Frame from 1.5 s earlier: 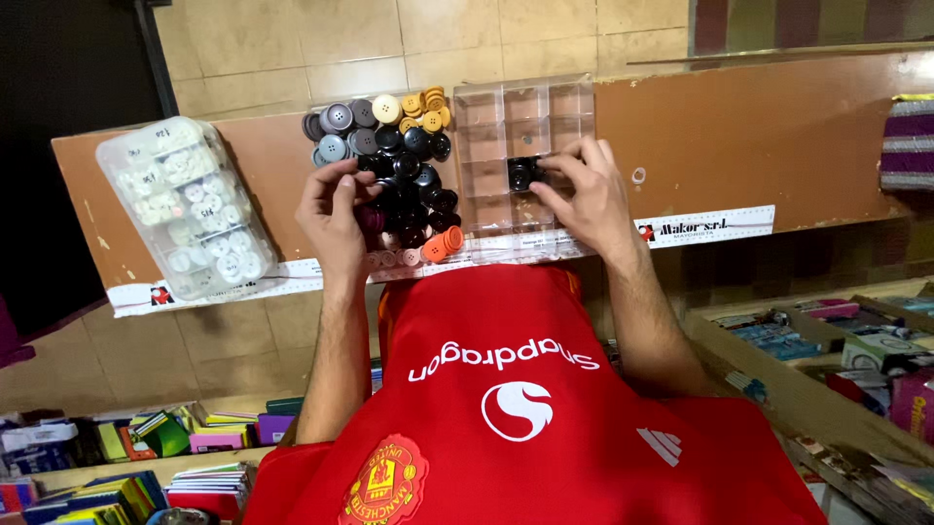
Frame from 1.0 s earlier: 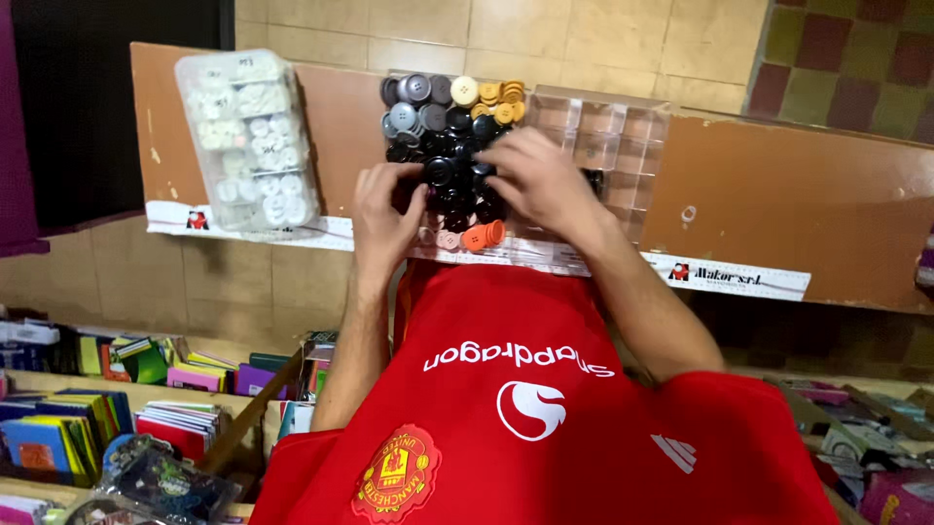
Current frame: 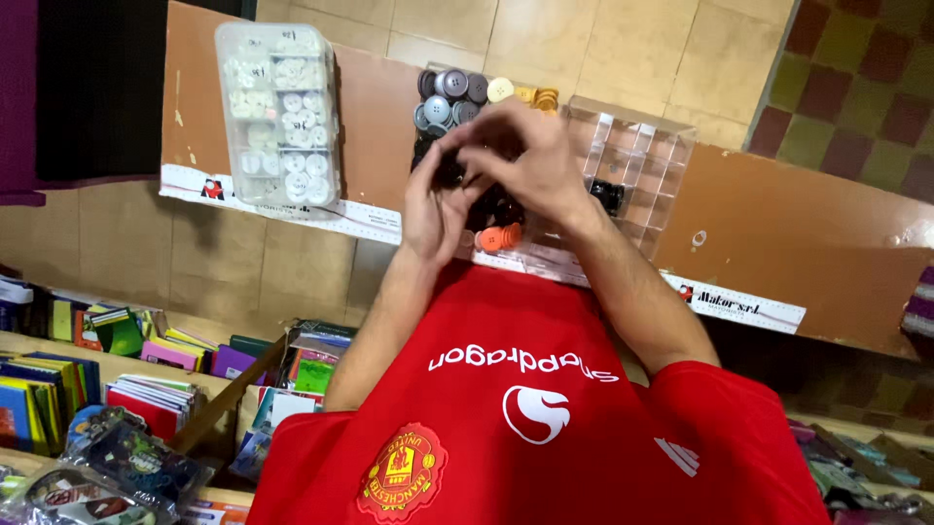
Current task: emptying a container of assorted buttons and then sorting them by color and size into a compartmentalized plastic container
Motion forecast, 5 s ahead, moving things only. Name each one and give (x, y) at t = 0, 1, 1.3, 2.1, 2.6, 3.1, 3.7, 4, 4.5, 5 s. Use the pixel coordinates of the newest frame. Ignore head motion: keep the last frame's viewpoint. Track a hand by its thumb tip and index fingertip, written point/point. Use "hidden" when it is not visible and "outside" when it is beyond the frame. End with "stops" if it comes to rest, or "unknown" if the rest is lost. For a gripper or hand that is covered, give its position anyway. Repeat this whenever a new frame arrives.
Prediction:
stack of black buttons: (450, 171) (434, 177) (440, 180) (411, 178) (447, 196) (416, 186) (443, 179) (423, 173) (422, 160) (485, 184)
left hand: (436, 147)/(468, 132) (417, 154)/(436, 141) (425, 154)/(445, 150) (401, 154)/(416, 144) (434, 165)/(452, 158) (400, 154)/(419, 147) (426, 150)/(447, 147) (403, 146)/(426, 137) (407, 136)/(427, 127) (480, 147)/(502, 147)
right hand: (464, 156)/(471, 130) (462, 178)/(473, 167) (475, 195)/(488, 190) (497, 196)/(501, 176) (491, 173)/(496, 162) (476, 188)/(483, 175) (514, 163)/(516, 150) (486, 186)/(485, 159) (498, 149)/(499, 146) (500, 167)/(506, 164)

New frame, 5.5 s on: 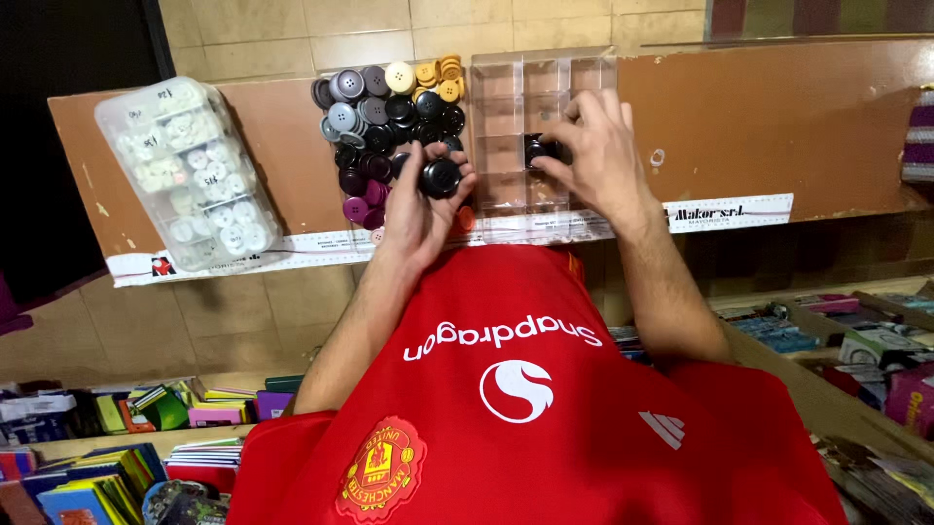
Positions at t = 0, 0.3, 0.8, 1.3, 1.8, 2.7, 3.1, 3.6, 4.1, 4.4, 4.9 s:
stack of black buttons: (439, 178) (443, 178) (448, 184) (443, 188) (443, 189) (420, 179) (426, 180) (379, 180) (291, 176) (323, 168) hidden
black button: hidden hidden hidden hidden hidden (565, 148) (557, 145) (570, 134) (568, 127) (563, 138) (565, 150)
left hand: (415, 143)/(441, 151) (427, 149)/(445, 153) (432, 165)/(454, 152) (424, 167)/(446, 139) (429, 172)/(452, 136) (400, 159)/(417, 143) (405, 157)/(426, 144) (363, 155)/(378, 150) (304, 159)/(301, 161) (344, 148)/(338, 148) (461, 161)/(448, 146)
right hand: (533, 167)/(547, 135) (537, 160)/(551, 141) (454, 185)/(454, 176) (445, 207)/(447, 191) (441, 207)/(450, 198) (558, 155)/(568, 147) (554, 153)/(567, 146) (572, 144)/(578, 138) (572, 130)/(582, 133) (565, 147)/(579, 147) (548, 167)/(571, 142)

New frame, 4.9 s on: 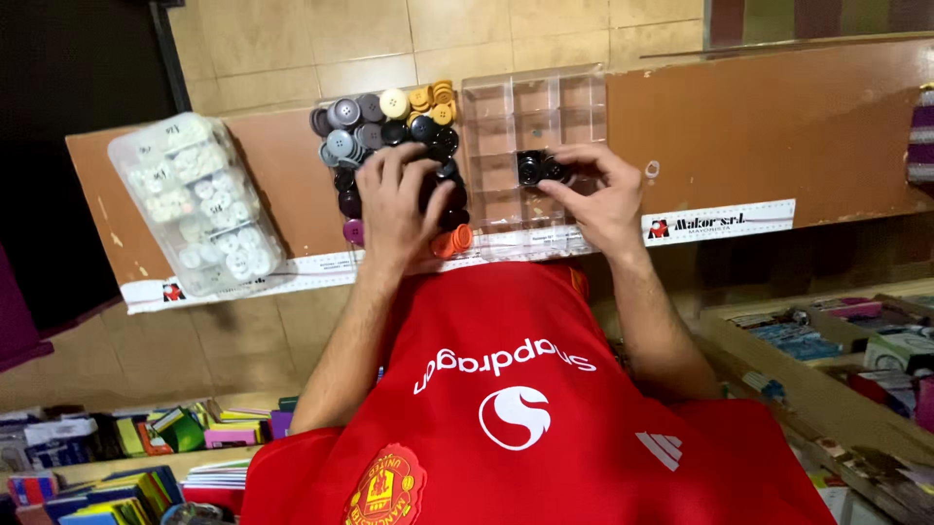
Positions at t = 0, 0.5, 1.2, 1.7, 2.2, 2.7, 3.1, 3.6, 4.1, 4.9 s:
bunch of small black buttons: hidden (481, 204) (445, 182) (462, 179) (470, 175) (479, 177) (518, 181) (503, 200) (468, 186) (484, 200)
left hand: (453, 183)/(440, 169) (471, 169)/(507, 171) (427, 148)/(470, 138) (431, 137)/(482, 108) (450, 141)/(496, 110) (469, 151)/(507, 116) (471, 167)/(506, 124) (499, 216)/(499, 179) (467, 199)/(457, 167) (480, 214)/(484, 185)
right hand: (537, 186)/(558, 161) (481, 215)/(485, 192) (535, 173)/(539, 167) (472, 174)/(475, 167) (467, 187)/(476, 172) (470, 190)/(477, 171) (502, 194)/(516, 181) (539, 196)/(552, 173) (537, 182)/(544, 167) (499, 205)/(493, 189)

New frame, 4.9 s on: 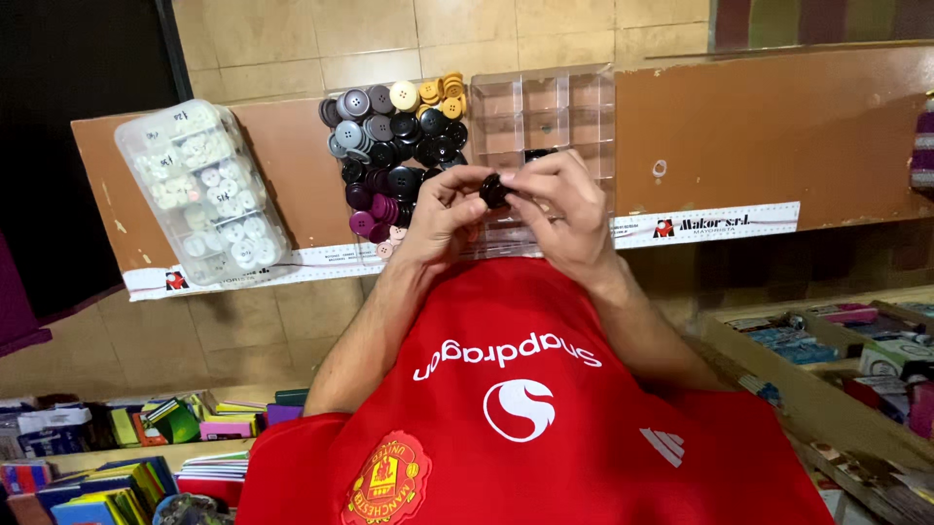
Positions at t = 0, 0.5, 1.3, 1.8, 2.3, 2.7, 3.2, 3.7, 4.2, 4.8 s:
bunch of small black buttons: (493, 190) (488, 198) (477, 189) (507, 176) (505, 180) (494, 152) (494, 156) (491, 164) (491, 167) (496, 182)
left hand: (488, 204)/(492, 175) (481, 214)/(485, 188) (470, 196)/(476, 172) (495, 182)/(506, 158) (494, 184)/(506, 166) (486, 158)/(493, 142) (487, 161)/(492, 143) (482, 172)/(492, 147) (480, 181)/(484, 154) (486, 195)/(492, 167)
right hand: (509, 193)/(504, 177) (494, 207)/(493, 185) (568, 157)/(576, 151) (539, 165)/(548, 141) (519, 160)/(530, 148) (516, 131)/(517, 122) (527, 121)/(526, 118) (497, 149)/(498, 128) (481, 177)/(483, 150) (487, 197)/(494, 177)

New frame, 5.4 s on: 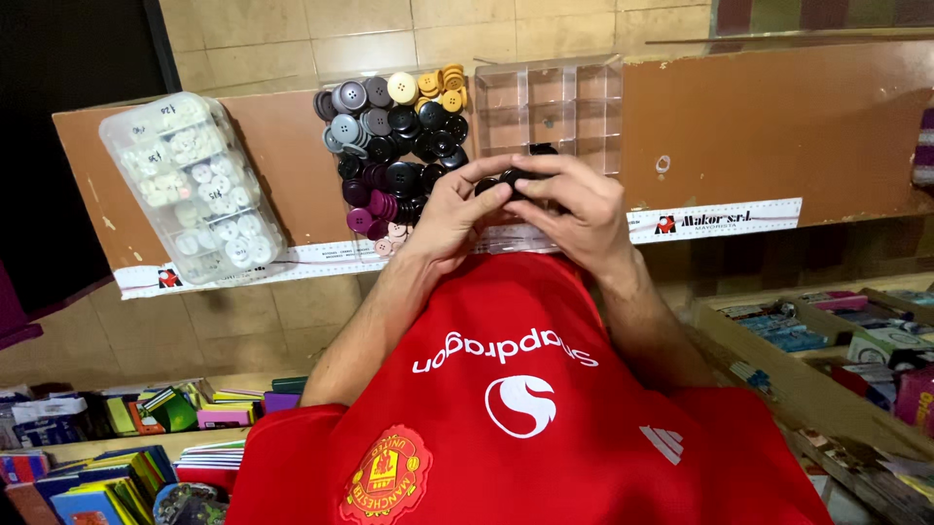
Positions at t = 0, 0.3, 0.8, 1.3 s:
bunch of small black buttons: (504, 185) (507, 185) (471, 179) (486, 186)
left hand: (513, 188)/(518, 161) (514, 180)/(515, 157) (474, 165)/(484, 153) (479, 164)/(496, 158)
right hand: (507, 200)/(514, 188) (510, 201)/(521, 178) (563, 192)/(555, 150) (505, 201)/(517, 181)

